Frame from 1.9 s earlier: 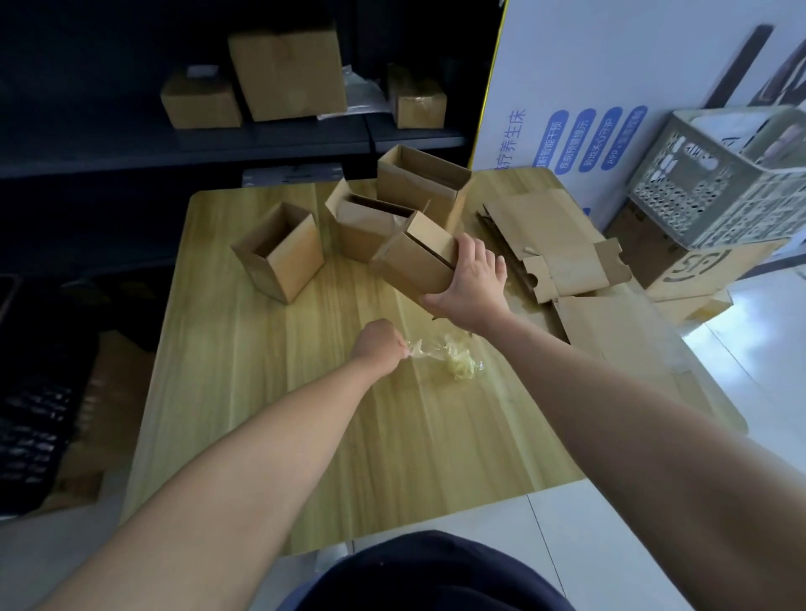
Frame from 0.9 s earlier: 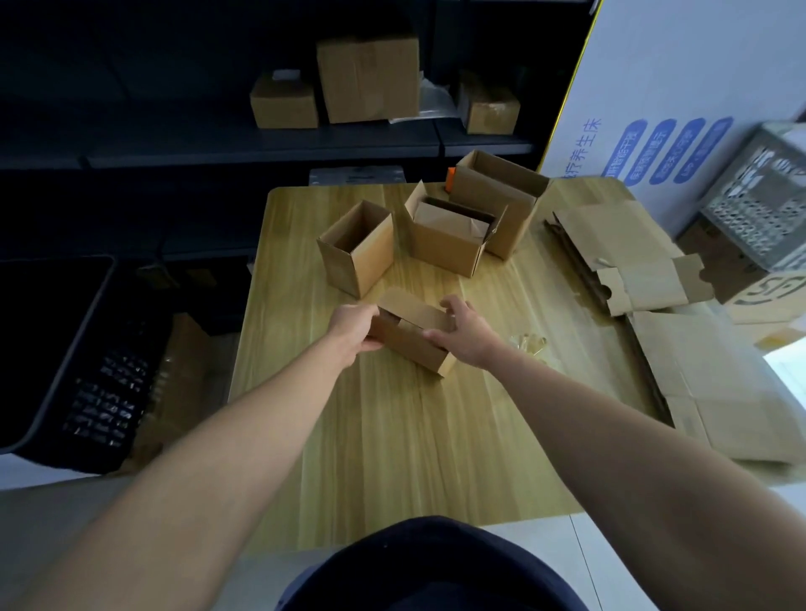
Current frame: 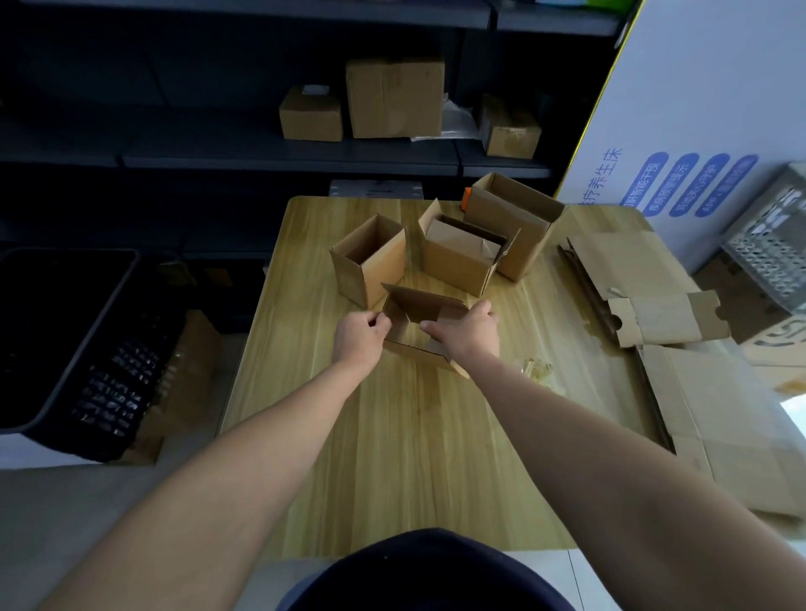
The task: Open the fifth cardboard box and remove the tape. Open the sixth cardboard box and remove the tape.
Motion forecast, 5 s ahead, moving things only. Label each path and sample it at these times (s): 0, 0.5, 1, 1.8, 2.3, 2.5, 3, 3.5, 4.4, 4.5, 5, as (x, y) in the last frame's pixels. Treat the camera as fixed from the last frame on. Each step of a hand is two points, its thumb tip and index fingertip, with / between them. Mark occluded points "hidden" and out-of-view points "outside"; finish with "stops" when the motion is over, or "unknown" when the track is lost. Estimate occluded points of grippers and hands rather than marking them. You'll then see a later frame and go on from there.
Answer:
small brown cardboard box: (423, 326) (399, 320) (393, 335) (407, 329) (355, 388) (347, 391) (321, 360) (318, 354) (323, 350) stops
small brown cardboard box: (369, 259) (369, 259) (369, 259) (369, 259) (369, 259) (369, 259) (366, 252) (369, 246) (450, 359) (450, 359) (448, 352)
left hand: (383, 315)/(385, 339) (357, 293)/(357, 296) (359, 279)/(375, 307) (393, 340)/(385, 338) (329, 377)/(299, 357) (330, 388)/(320, 359) (308, 366)/(299, 328) (312, 344)/(313, 325) (452, 368)/(425, 317) (450, 367)/(428, 318) (406, 324)/(405, 349)
right hand: (425, 323)/(475, 305) (431, 340)/(434, 326) (411, 363)/(418, 332) (438, 352)/(444, 349) (397, 387)/(415, 367) (374, 394)/(387, 387) (352, 277)/(355, 267) (371, 248)/(368, 245) (485, 321)/(477, 334) (484, 315)/(481, 330) (464, 305)/(474, 322)

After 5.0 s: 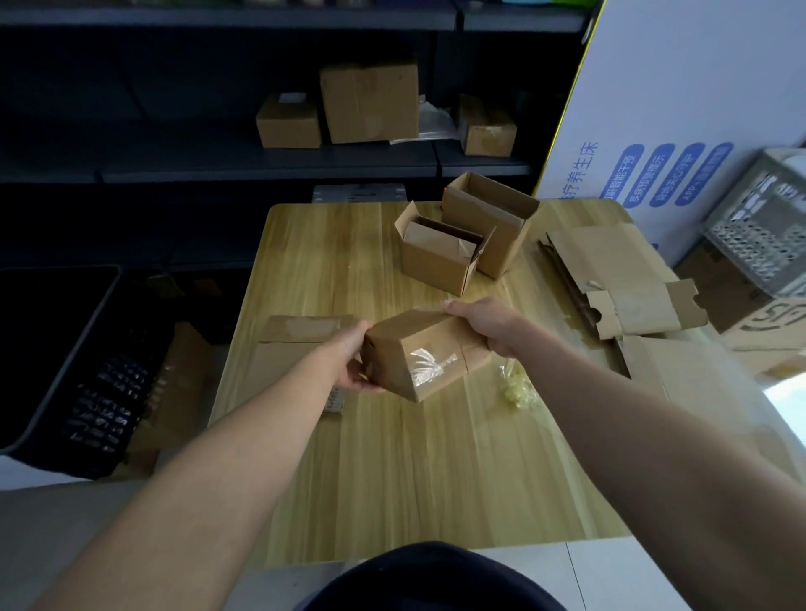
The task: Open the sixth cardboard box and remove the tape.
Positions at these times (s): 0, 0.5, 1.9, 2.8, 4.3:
small brown cardboard box: (426, 353) (442, 357) (441, 329) (421, 343) (480, 286)
strip of clear tape: hidden hidden (398, 309) (378, 309) (372, 277)
left hand: (380, 327)/(382, 352) (429, 338)/(425, 325) (385, 307)/(377, 304) (377, 304)/(373, 308) (365, 286)/(365, 278)
right hand: (436, 305)/(448, 322) (448, 308)/(465, 324) (486, 312)/(477, 316) (460, 307)/(463, 321) (487, 310)/(520, 248)

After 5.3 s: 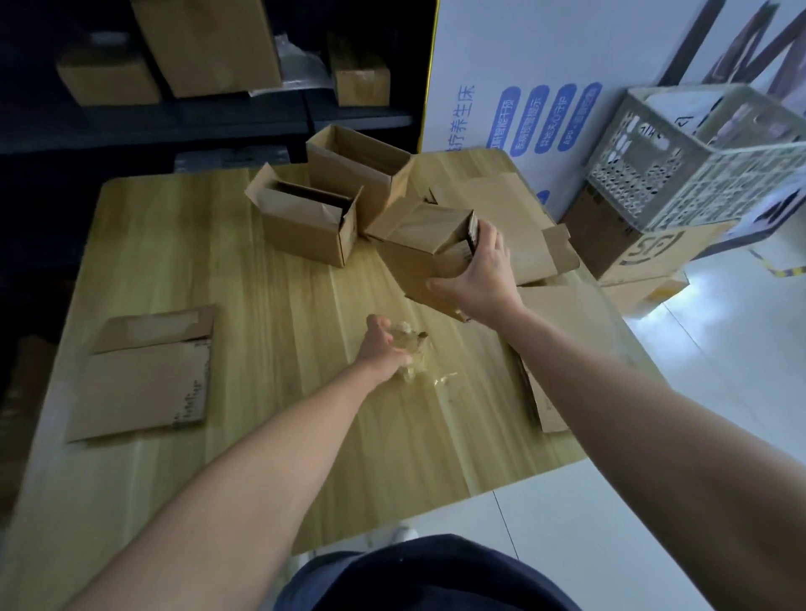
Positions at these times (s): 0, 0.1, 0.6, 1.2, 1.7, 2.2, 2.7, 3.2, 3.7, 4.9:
small brown cardboard box: (422, 252) (395, 250) (229, 338) (187, 335) (208, 370) (222, 371) (217, 360) (184, 303) (151, 304) (242, 381)
left hand: (405, 357)/(390, 328) (385, 349)/(374, 331) (218, 293)/(223, 311) (197, 298)/(208, 306) (248, 292)/(241, 298) (266, 352)/(226, 319) (252, 328)/(235, 330) (192, 282)/(191, 309) (165, 271)/(186, 278) (251, 407)/(224, 375)
right hand: (428, 279)/(475, 218) (406, 280)/(452, 214) (282, 355)/(305, 273) (287, 294)/(285, 290) (272, 288)/(295, 309) (260, 293)/(284, 310) (263, 286)/(277, 307) (279, 289)/(323, 265) (287, 301)/(260, 282) (303, 366)/(329, 355)

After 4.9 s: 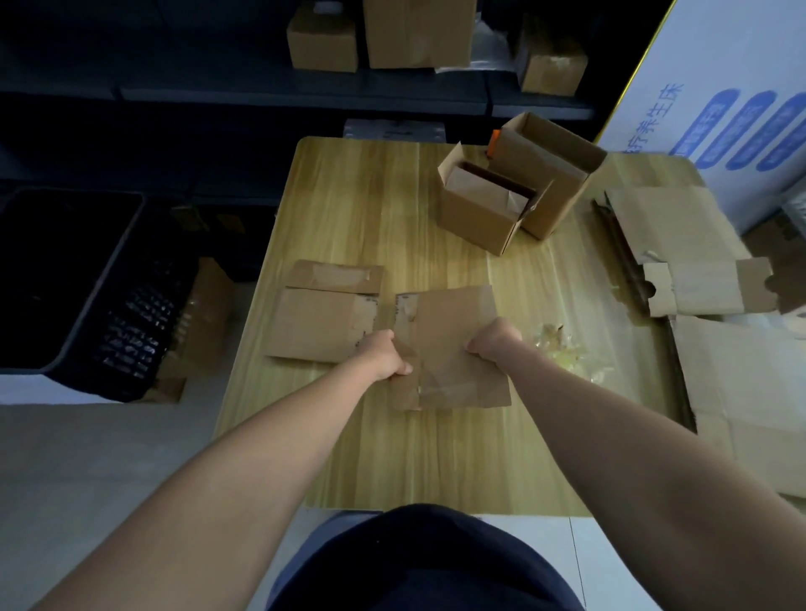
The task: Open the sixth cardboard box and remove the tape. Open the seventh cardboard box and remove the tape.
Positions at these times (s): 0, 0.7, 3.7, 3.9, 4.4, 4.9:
small brown cardboard box: (448, 348) (424, 294) (322, 300) stops
brown cardboard box with flaps: (485, 204) (485, 204) (486, 298) (472, 329) (470, 339) (475, 341)
left hand: (414, 369)/(387, 333) (393, 315)/(375, 285) (490, 326)/(456, 245) (489, 328)/(436, 269) (456, 330)/(445, 301) (456, 329)/(446, 321)
right hand: (463, 344)/(485, 340) (443, 304)/(484, 290) (514, 209)/(534, 220) (488, 310)/(483, 268) (478, 332)/(485, 274) (495, 339)/(490, 276)

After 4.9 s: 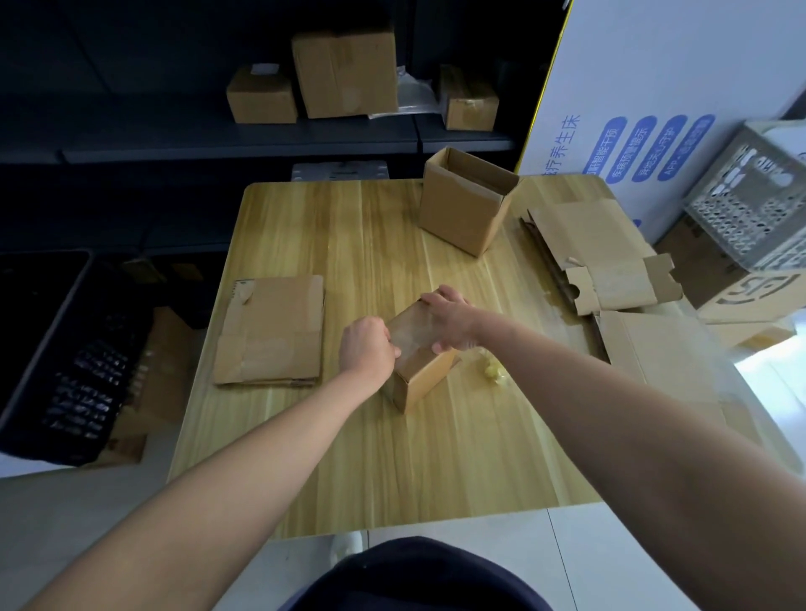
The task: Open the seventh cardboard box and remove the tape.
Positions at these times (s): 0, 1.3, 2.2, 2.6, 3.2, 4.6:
brown cardboard box with flaps: (419, 354) (418, 358) (416, 359) (414, 360) (401, 304) (395, 335)
strip of clear tape: hidden hidden hidden hidden (364, 299) (360, 319)
left hand: (395, 344)/(386, 337) (388, 336)/(382, 336) (389, 348)/(389, 355) (401, 354)/(404, 357) (355, 303)/(351, 298) (381, 333)/(360, 341)
right hand: (433, 349)/(424, 293) (433, 349)/(425, 294) (433, 348)/(424, 296) (435, 349)/(425, 297) (403, 349)/(404, 255) (391, 380)/(396, 296)

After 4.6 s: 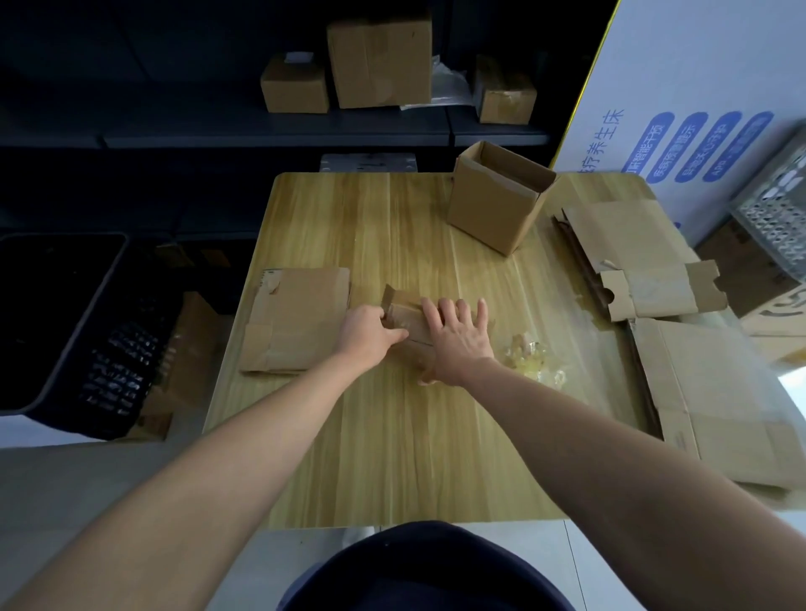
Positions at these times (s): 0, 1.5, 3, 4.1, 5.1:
brown cardboard box with flaps: (422, 333) (653, 259) (553, 232) (421, 341) (430, 279)
strip of clear tape: (388, 315) (553, 350) (518, 341) hidden hidden
left hand: (408, 330)/(386, 337) (531, 358)/(543, 356) (500, 327)/(502, 301) (396, 331)/(385, 280) (388, 301)/(374, 291)
right hand: (416, 378)/(424, 293) (648, 313)/(720, 254) (551, 283)/(615, 220) (412, 322)/(436, 330) (453, 243)/(465, 268)

